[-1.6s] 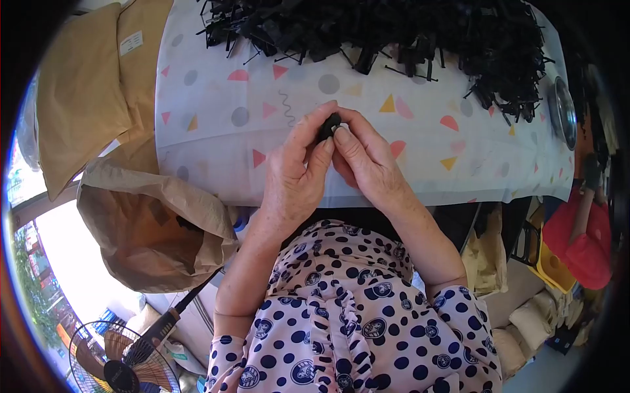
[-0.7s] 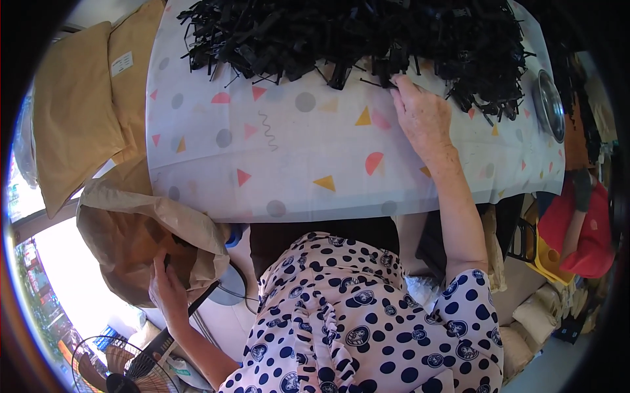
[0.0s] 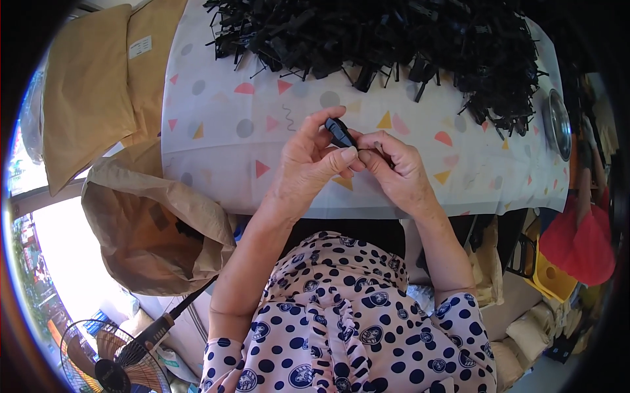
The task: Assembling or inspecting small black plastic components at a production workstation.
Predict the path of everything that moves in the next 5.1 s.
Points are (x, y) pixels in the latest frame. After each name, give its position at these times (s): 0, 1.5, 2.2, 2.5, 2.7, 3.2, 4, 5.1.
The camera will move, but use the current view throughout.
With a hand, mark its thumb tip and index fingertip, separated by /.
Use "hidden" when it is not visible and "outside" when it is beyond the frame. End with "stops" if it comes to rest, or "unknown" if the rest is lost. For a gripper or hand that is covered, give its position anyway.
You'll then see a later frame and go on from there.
black plastic component: (341, 134) (327, 143) (331, 162) (328, 155) (326, 147) (326, 150) hidden hidden
black plastic component: (422, 72) (422, 72) (422, 72) (422, 72) (422, 72) (422, 72) (415, 70) (319, 150)
small metal trimming blade: (380, 149) (340, 138) (350, 138) (354, 138) (336, 146) (384, 111) (441, 70) (350, 136)
left hand: (356, 151)/(341, 110) (329, 151)/(328, 134) (324, 159)/(340, 132) (337, 163)/(339, 133) (325, 159)/(327, 130) (320, 161)/(325, 134) (174, 259)/(169, 237) (332, 165)/(326, 142)
right hand: (361, 154)/(358, 148) (346, 142)/(339, 138) (339, 148)/(332, 149) (336, 146)/(333, 137) (341, 147)/(323, 139) (330, 150)/(317, 134) (427, 69)/(419, 69) (338, 151)/(331, 156)

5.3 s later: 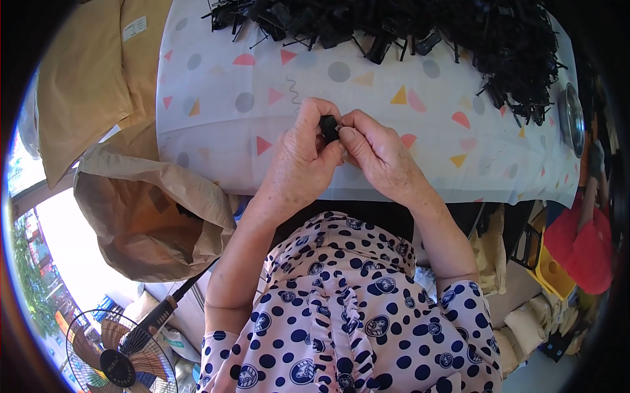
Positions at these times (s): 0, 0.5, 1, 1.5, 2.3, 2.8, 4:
black plastic component: (329, 128) (335, 123) (323, 125) (345, 136) (328, 130) hidden hidden
small metal trimming blade: (340, 127) (343, 118) (385, 106) (372, 116) (350, 113) (337, 111) hidden
left hand: (337, 143)/(332, 120) (333, 134)/(337, 106) (311, 120)/(324, 91) (354, 152)/(361, 117) (321, 140)/(330, 111) (183, 247)/(164, 229) outside
right hand: (344, 132)/(340, 136) (343, 123)/(333, 120) (359, 118)/(353, 110) (353, 132)/(346, 122) (330, 136)/(322, 117) (342, 121)/(339, 108) (292, 108)/(288, 102)

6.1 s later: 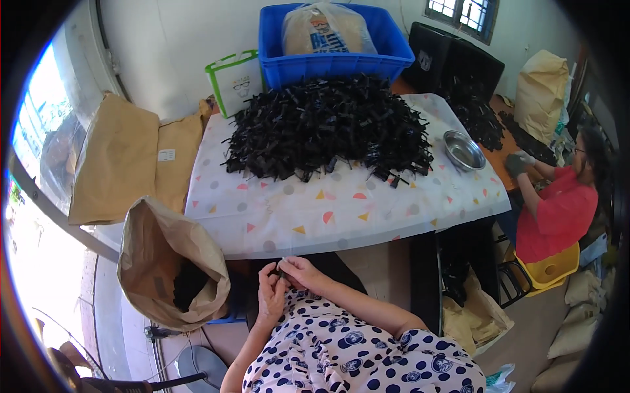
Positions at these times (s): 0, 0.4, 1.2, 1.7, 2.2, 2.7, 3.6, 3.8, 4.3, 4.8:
black plastic component: (277, 271) (276, 274) (271, 278) (278, 278) (276, 268) (279, 272) (285, 282) (283, 280) (275, 283) (220, 268)
small metal trimming blade: (285, 259) (285, 266) hidden hidden hidden hidden (294, 271) (289, 272) (281, 281) hidden
left hand: (282, 280)/(274, 264) (283, 283)/(272, 267) (280, 286)/(267, 274) (282, 287)/(275, 270) (277, 275)/(274, 258) (278, 280)/(275, 261) (290, 290)/(288, 271) (289, 288)/(285, 271) (282, 292)/(277, 278) (224, 275)/(218, 261)
right hand: (280, 261)/(281, 270) (280, 272)/(281, 274) (277, 276)/(282, 273) (280, 278)/(283, 279) (284, 266)/(273, 264) (279, 271)/(272, 269) (287, 279)/(289, 282) (287, 278)/(288, 283) (282, 284)/(283, 287) (270, 229)/(271, 231)

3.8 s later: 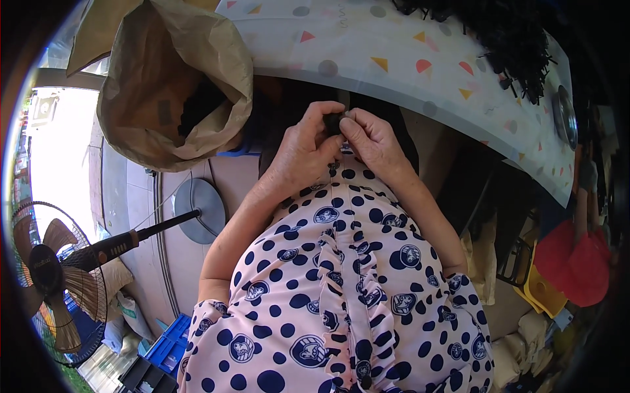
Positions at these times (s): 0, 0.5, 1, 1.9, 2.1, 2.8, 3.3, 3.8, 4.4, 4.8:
black plastic component: (333, 124) (319, 125) (242, 88) hidden hidden hidden hidden hidden hidden hidden
black plastic component: hidden hidden hidden hidden hidden (410, 61) (390, 64) (359, 87) (333, 106) (335, 106)
small metal trimming blade: (345, 115) (327, 125) hidden hidden hidden hidden hidden hidden (343, 107) (342, 103)
bunch of black plastic components: hidden hidden hidden outside outside (381, 17) stops
left hand: (336, 138)/(339, 112) (324, 140)/(323, 119) (245, 100)/(241, 77) outside outside (308, 18)/(308, 0) (387, 60)/(387, 48) (367, 97)/(362, 75) (341, 117)/(334, 97) (336, 117)/(333, 96)
right hand: (340, 124)/(337, 131) (329, 129)/(327, 133) (335, 49)/(334, 53) outside outside (441, 63)/(435, 51) (402, 81)/(408, 85) (375, 113)/(375, 109) (348, 107)/(343, 111) (342, 106)/(338, 112)

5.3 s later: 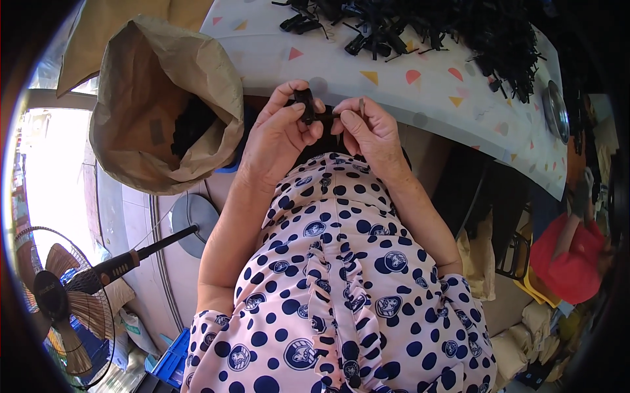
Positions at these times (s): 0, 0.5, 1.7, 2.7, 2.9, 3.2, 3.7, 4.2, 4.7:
black plastic component: (305, 105) (334, 119) (234, 108) hidden hidden hidden hidden hidden hidden
black plastic component: hidden hidden hidden (383, 37) (397, 41) (386, 68) (381, 88) (382, 95) (385, 102)
small metal trimming blade: (361, 108) (357, 105) hidden (408, 37) hidden hidden hidden hidden hidden
left hand: (301, 102)/(305, 85) (333, 125)/(343, 105) (235, 119)/(236, 96) (376, 29)/(371, 21) (394, 34)/(390, 34) (377, 65)/(384, 59) (369, 93)/(384, 73) (381, 105)/(383, 85) (380, 114)/(388, 91)
right hand: (342, 113)/(333, 110) (339, 117)/(331, 114) (342, 85)/(346, 74) (398, 40)/(398, 48) (397, 56)/(397, 61) (386, 93)/(383, 89) (374, 116)/(371, 103) (378, 130)/(377, 112) (397, 108)/(381, 95)

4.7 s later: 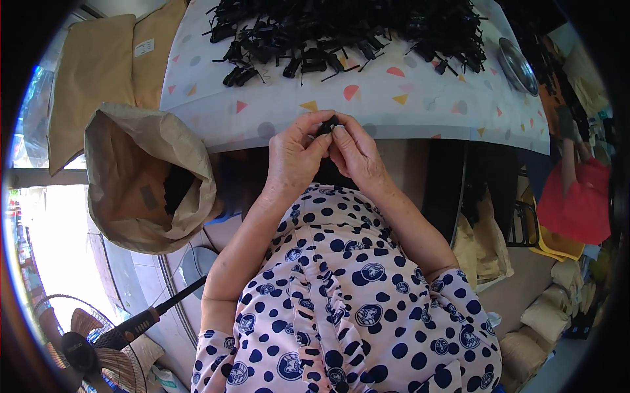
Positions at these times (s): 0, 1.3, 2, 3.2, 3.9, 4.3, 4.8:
black plastic component: (328, 126) (306, 87) (355, 109) (325, 131) (289, 130) (271, 138) (293, 99)
small metal trimming blade: hidden (348, 79) (377, 95) hidden (357, 110) hidden hidden
left hand: (327, 138)/(329, 115) (298, 88)/(304, 72) (348, 113)/(362, 90) (326, 139)/(329, 124) (284, 117)/(289, 112) (271, 110)/(277, 114) (300, 66)/(309, 69)
right hand: (337, 129)/(323, 120) (335, 85)/(330, 83) (365, 103)/(362, 108) (335, 134)/(329, 135) (339, 115)/(340, 110) (300, 83)/(307, 77) (324, 69)/(329, 79)

